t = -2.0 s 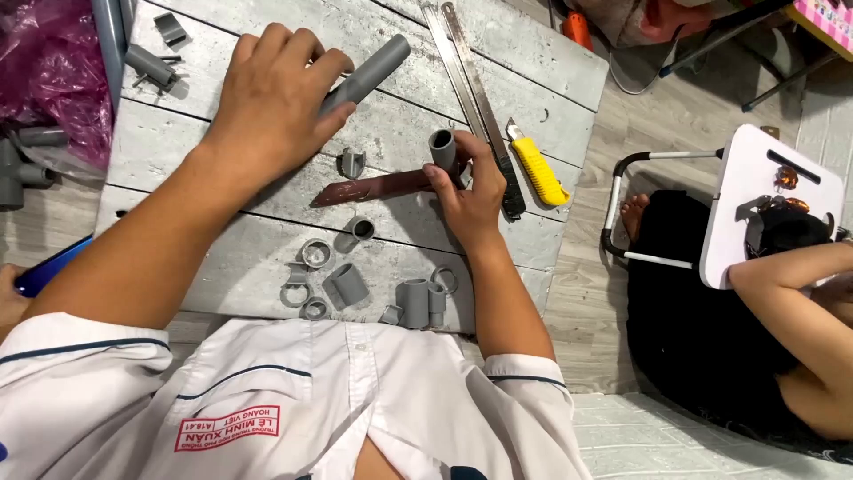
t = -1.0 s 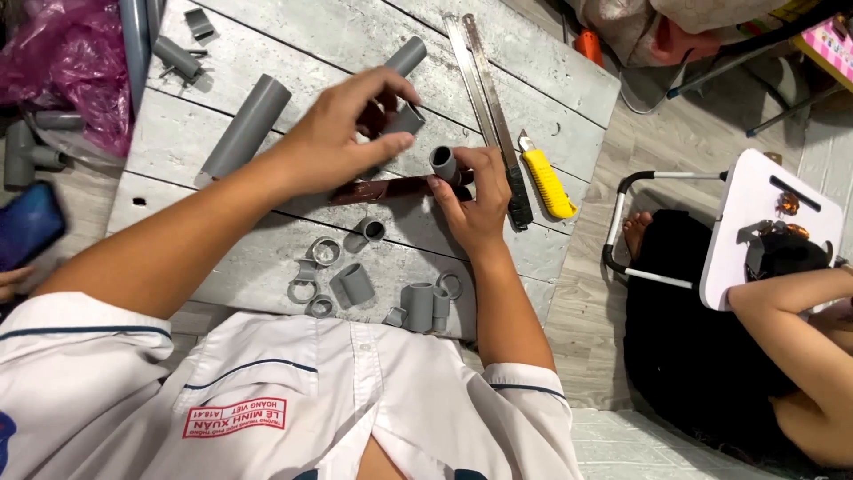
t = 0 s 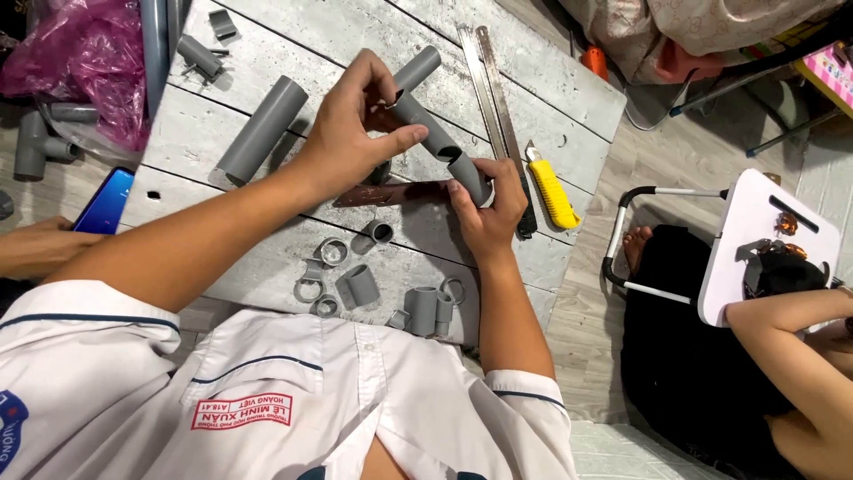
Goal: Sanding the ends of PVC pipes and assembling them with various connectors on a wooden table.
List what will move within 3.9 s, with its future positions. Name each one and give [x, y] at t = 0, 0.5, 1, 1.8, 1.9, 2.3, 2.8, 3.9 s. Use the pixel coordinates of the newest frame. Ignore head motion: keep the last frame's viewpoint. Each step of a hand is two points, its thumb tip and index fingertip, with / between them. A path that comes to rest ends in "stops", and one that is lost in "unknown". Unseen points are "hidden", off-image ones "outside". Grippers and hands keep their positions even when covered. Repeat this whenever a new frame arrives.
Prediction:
short gray PVC pipe piece: [465, 173] [471, 184] [461, 187] [461, 206] [459, 203] [455, 202] [448, 197] [457, 181]
gray PVC pipe with angled ends: [424, 124] [411, 152] [406, 163] [406, 185] [404, 182] [401, 169] [396, 159] [409, 165]
left hand: [423, 128]/[389, 99] [430, 164]/[433, 145] [427, 182]/[438, 165] [426, 208]/[437, 196] [424, 204]/[433, 191] [423, 191]/[432, 178] [423, 178]/[430, 166] [409, 174]/[417, 152]
right hand: [456, 176]/[470, 169] [459, 185]/[463, 175] [452, 191]/[449, 179] [451, 199]/[434, 207] [450, 196]/[438, 201] [441, 202]/[444, 193] [432, 203]/[447, 190] [442, 180]/[457, 167]

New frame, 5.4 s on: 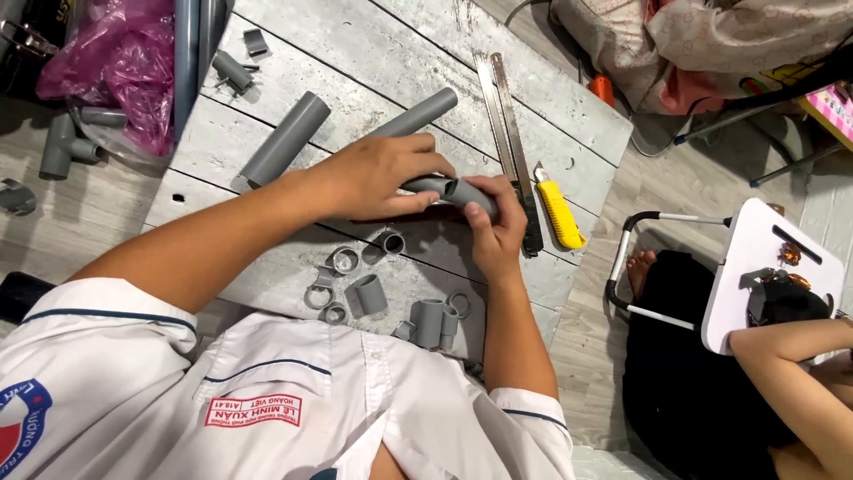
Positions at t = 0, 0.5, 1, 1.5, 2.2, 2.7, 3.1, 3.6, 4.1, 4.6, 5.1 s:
short gray PVC pipe piece: [469, 197] [473, 194] [466, 201] [467, 201] [466, 206] [463, 211] [459, 214] stops
gray PVC pipe with angled ends: [424, 184] [421, 175] [422, 188] [429, 190] [429, 196] [427, 199] [421, 201] stops
long thin gray PVC pipe: [395, 131] [433, 133] [440, 158] [430, 167] stops
left hand: [435, 197]/[448, 174] [436, 192]/[446, 172] [434, 202]/[446, 184] [440, 206]/[447, 181] [432, 208]/[447, 181] [431, 213]/[441, 186] [432, 220]/[429, 191] [433, 223]/[441, 189] stops
right hand: [471, 200]/[467, 181] [471, 199]/[475, 181] [472, 199]/[462, 189] [482, 197]/[465, 192] [466, 203]/[461, 190] [460, 207]/[456, 193] [457, 211]/[453, 198] [446, 218]/[447, 199] [447, 216]/[451, 212] stops

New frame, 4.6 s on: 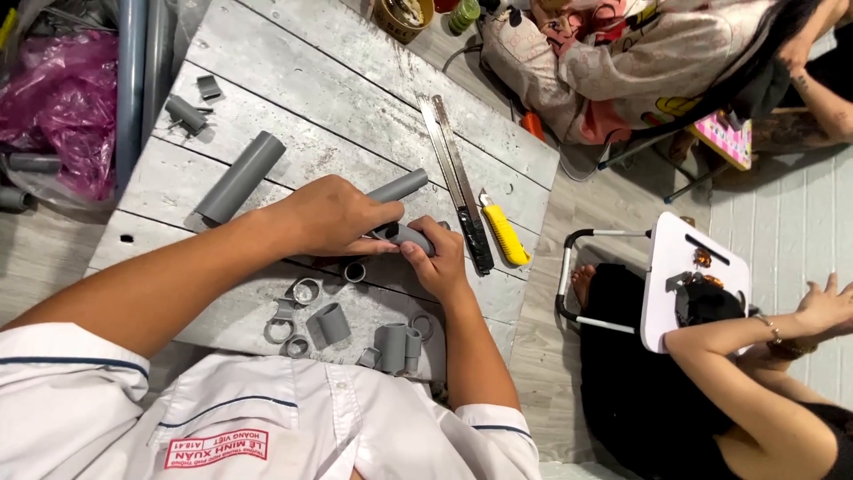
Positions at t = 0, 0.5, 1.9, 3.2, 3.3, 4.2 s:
short gray PVC pipe piece: [409, 237] [411, 238] [402, 238] [403, 238] [403, 238] [398, 251]
left hand: [389, 245]/[398, 215] [391, 246]/[394, 218] [376, 243]/[381, 219] [383, 250]/[375, 226] [384, 250]/[375, 225] [376, 257]/[385, 245]
right hand: [402, 242]/[408, 236] [403, 239]/[408, 236] [391, 245]/[404, 233] [397, 242]/[399, 235] [396, 244]/[401, 231] [381, 263]/[403, 238]

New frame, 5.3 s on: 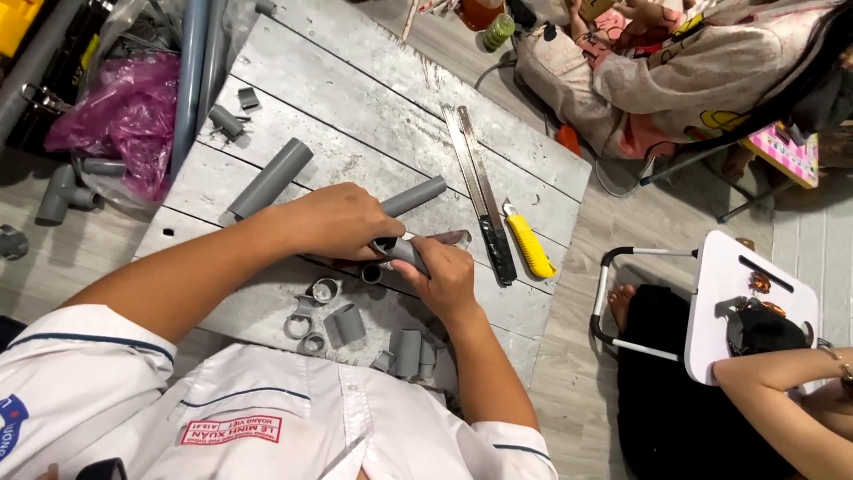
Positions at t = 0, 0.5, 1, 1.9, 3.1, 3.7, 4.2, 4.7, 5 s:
right hand: [391, 261]/[410, 242] [391, 261]/[413, 239] [408, 241]/[405, 249] [395, 263]/[415, 243] [392, 259]/[413, 239] [402, 249]/[407, 245] [401, 250]/[411, 243] [398, 257]/[414, 240] [396, 259]/[413, 241]

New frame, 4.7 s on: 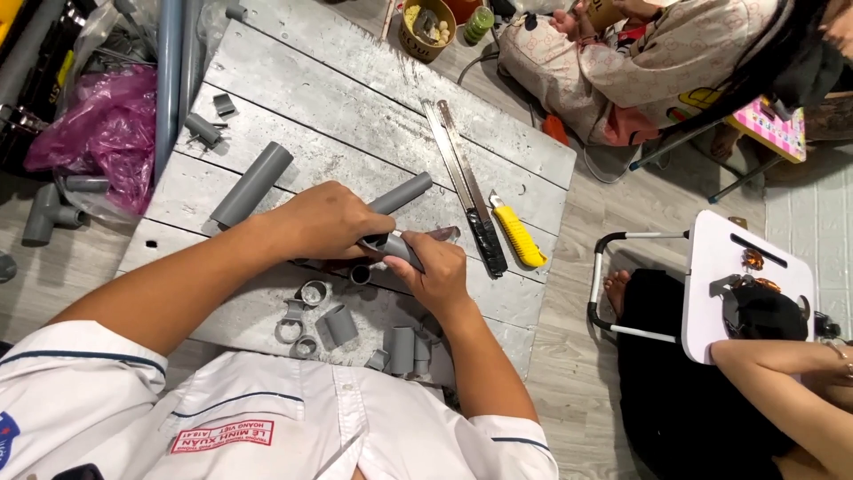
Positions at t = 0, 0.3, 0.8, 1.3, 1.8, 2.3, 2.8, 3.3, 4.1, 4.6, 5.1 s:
left hand: [374, 253]/[375, 234] [377, 253]/[380, 238] [377, 254]/[382, 247] [367, 246]/[376, 228] [369, 253]/[375, 233] [376, 262]/[381, 249] [369, 240]/[373, 224] [382, 258]/[379, 234] [370, 232]/[378, 220] [375, 261]/[394, 246] [367, 243]/[379, 228]
right hand: [385, 256]/[401, 238] [383, 258]/[400, 240] [379, 262]/[400, 240] [389, 247]/[392, 244] [380, 256]/[399, 241] [378, 265]/[400, 245] [394, 238]/[392, 245] [383, 257]/[403, 240] [403, 229]/[399, 255] [379, 262]/[403, 242] [399, 234]/[395, 259]

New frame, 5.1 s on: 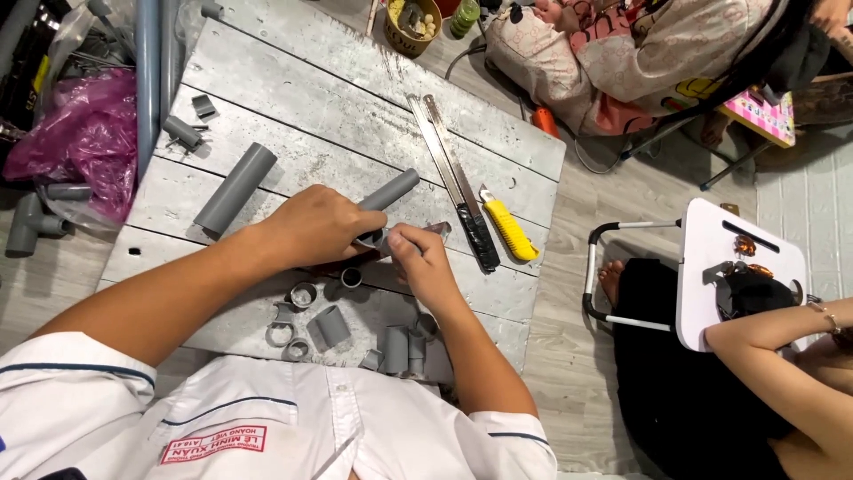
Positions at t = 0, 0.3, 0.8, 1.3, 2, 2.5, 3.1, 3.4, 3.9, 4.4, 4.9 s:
short gray PVC pipe piece: [393, 243] [383, 254] [392, 247] [463, 208] [483, 198] [441, 241] [430, 221] [432, 220] [451, 219] [421, 230] [409, 240]
gray PVC pipe with angled ends: [367, 240] [356, 248] [358, 242] [357, 180] [351, 187] [340, 187] stops
reddish-brown sandpaper strip: [428, 231] [428, 231] [428, 231] [428, 231] [428, 231] [390, 232] [400, 190] [408, 195] [412, 194] [411, 194] [411, 204]
left hand: [357, 242]/[369, 227] [361, 259]/[365, 242] [364, 257]/[377, 235] [357, 207]/[369, 169] [348, 202]/[358, 168] [398, 242]/[403, 219] [382, 213]/[398, 177] [383, 220]/[406, 195] [384, 221]/[408, 191] [385, 227]/[411, 187] [380, 236]/[409, 203]
right hand: [388, 232]/[386, 257] [368, 260]/[388, 244] [372, 256]/[385, 241] [458, 210]/[467, 194] [475, 201]/[490, 193] [417, 232]/[424, 228] [417, 223]/[437, 206] [417, 220]/[432, 206] [446, 217]/[457, 210] [416, 230]/[425, 215] [391, 234]/[410, 225]

